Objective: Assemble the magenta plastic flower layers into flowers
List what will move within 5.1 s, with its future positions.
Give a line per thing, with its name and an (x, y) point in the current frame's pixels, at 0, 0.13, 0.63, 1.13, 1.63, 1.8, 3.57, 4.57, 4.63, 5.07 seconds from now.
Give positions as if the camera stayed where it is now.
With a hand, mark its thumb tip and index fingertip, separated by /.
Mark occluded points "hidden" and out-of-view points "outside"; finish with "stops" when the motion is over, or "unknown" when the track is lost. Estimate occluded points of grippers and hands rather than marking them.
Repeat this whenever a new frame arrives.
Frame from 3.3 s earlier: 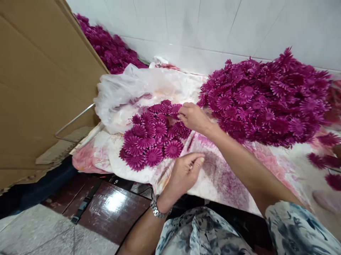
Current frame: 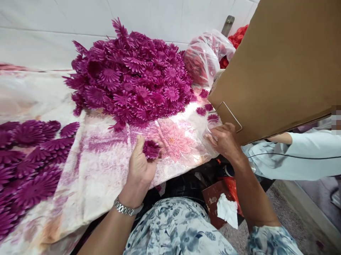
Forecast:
stack of magenta flower layers: (151, 149) (152, 149) (153, 141) (142, 151) (126, 155) (120, 156) hidden (141, 161) (140, 162) (134, 170)
left hand: (141, 134)/(150, 139) (141, 133)/(149, 138) (138, 136)/(154, 138) (135, 139)/(144, 140) (109, 134)/(127, 125) (118, 134)/(124, 128) (126, 139)/(136, 119) unknown
right hand: (207, 135)/(209, 136) (210, 134)/(212, 132) (148, 174)/(140, 160) (139, 140)/(138, 129) (113, 176)/(117, 138) (118, 152)/(121, 120) (136, 157)/(129, 122) (134, 148)/(121, 124) (130, 156)/(121, 125) (132, 159)/(123, 128)

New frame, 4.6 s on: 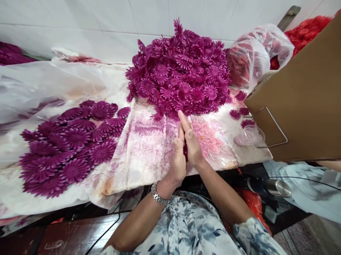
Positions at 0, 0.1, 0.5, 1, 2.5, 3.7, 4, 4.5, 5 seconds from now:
stack of magenta flower layers: (185, 149) (184, 150) (177, 156) (181, 151) hidden (175, 146) (179, 154) (175, 154) (176, 153)
right hand: (183, 137)/(172, 114) (182, 143)/(174, 115) (182, 146)/(174, 118) (194, 126)/(178, 120) (185, 134)/(182, 112) (183, 158)/(180, 157) (183, 148)/(177, 147) (179, 156)/(176, 153) (182, 153)/(179, 155)

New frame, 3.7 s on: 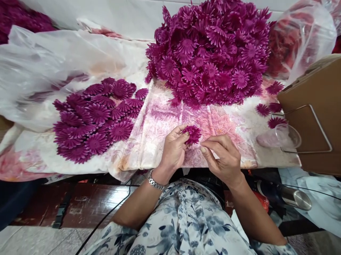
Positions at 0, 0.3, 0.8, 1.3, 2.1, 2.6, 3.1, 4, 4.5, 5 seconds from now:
stack of magenta flower layers: (192, 135) (196, 143) (191, 142) (193, 142) (193, 140) (193, 136) (192, 137) stops
left hand: (194, 134)/(189, 127) (198, 141)/(197, 132) (194, 140)/(194, 138) (202, 147)/(202, 137) (200, 139)/(199, 132) (194, 134)/(193, 129) (196, 136)/(197, 132) (197, 137)/(198, 132) (191, 133)/(192, 130) (193, 135)/(192, 131)
right hand: (200, 149)/(197, 146) (201, 138)/(195, 135) (195, 145)/(192, 142) (198, 143)/(195, 144) (193, 141)/(194, 144) (206, 131)/(207, 125) (195, 140)/(194, 140) (192, 140)/(192, 142) (214, 126)/(214, 122) (221, 120)/(218, 122)

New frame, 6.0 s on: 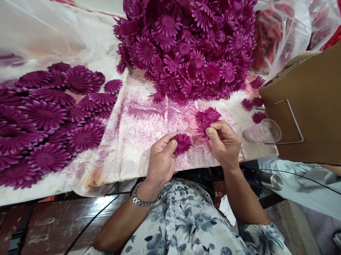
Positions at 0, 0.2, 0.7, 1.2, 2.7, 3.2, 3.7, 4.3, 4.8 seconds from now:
stack of magenta flower layers: (182, 143) (177, 143) (179, 145) (196, 134) (185, 138) (183, 136) (179, 137) (182, 141) (178, 135)
magenta flower layer: (204, 130) (225, 124) (211, 116) (215, 118) hidden hidden hidden hidden hidden
left hand: (183, 139)/(181, 135) (178, 137)/(177, 133) (182, 137)/(186, 137) (211, 128)/(209, 128) (181, 134)/(179, 127) (182, 137)/(178, 131) (181, 139)/(181, 134) (184, 140)/(185, 135) (181, 135)/(183, 130)
right hand: (210, 130)/(209, 133) (228, 125)/(227, 123) (214, 114)/(212, 115) (224, 112)/(220, 115) (218, 125)/(216, 114) (187, 139)/(184, 137) (182, 141)/(180, 135) (192, 129)/(191, 131) (185, 134)/(186, 132)

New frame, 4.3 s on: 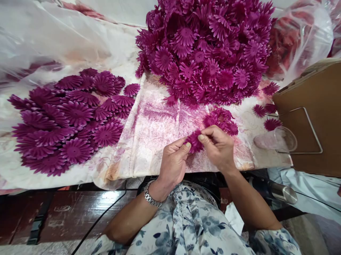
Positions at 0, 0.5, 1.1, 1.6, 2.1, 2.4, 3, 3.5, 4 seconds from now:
stack of magenta flower layers: (193, 143) (191, 137) (189, 137) (192, 139) (191, 136) (192, 138) (194, 134) (188, 136) (192, 133)
left hand: (196, 142)/(197, 138) (193, 138)/(195, 133) (190, 136)/(191, 133) (193, 137)/(194, 134) (194, 135)/(195, 133) (193, 135)/(192, 134) (196, 133)/(197, 132) (189, 134)/(188, 137) (191, 132)/(191, 131)
right hand: (204, 132)/(203, 134) (197, 137)/(197, 135) (220, 118)/(220, 113) (214, 124)/(212, 127) (192, 137)/(192, 135) (206, 128)/(203, 132) (199, 135)/(197, 131) (222, 120)/(218, 121) (223, 123)/(220, 116)

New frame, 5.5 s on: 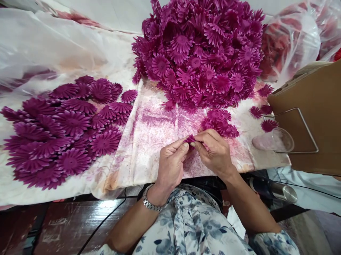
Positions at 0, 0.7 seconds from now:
stack of magenta flower layers: (190, 141) (182, 137)
left hand: (194, 142)/(194, 143) (180, 139)/(179, 142)
right hand: (194, 142)/(192, 143) (223, 123)/(220, 116)

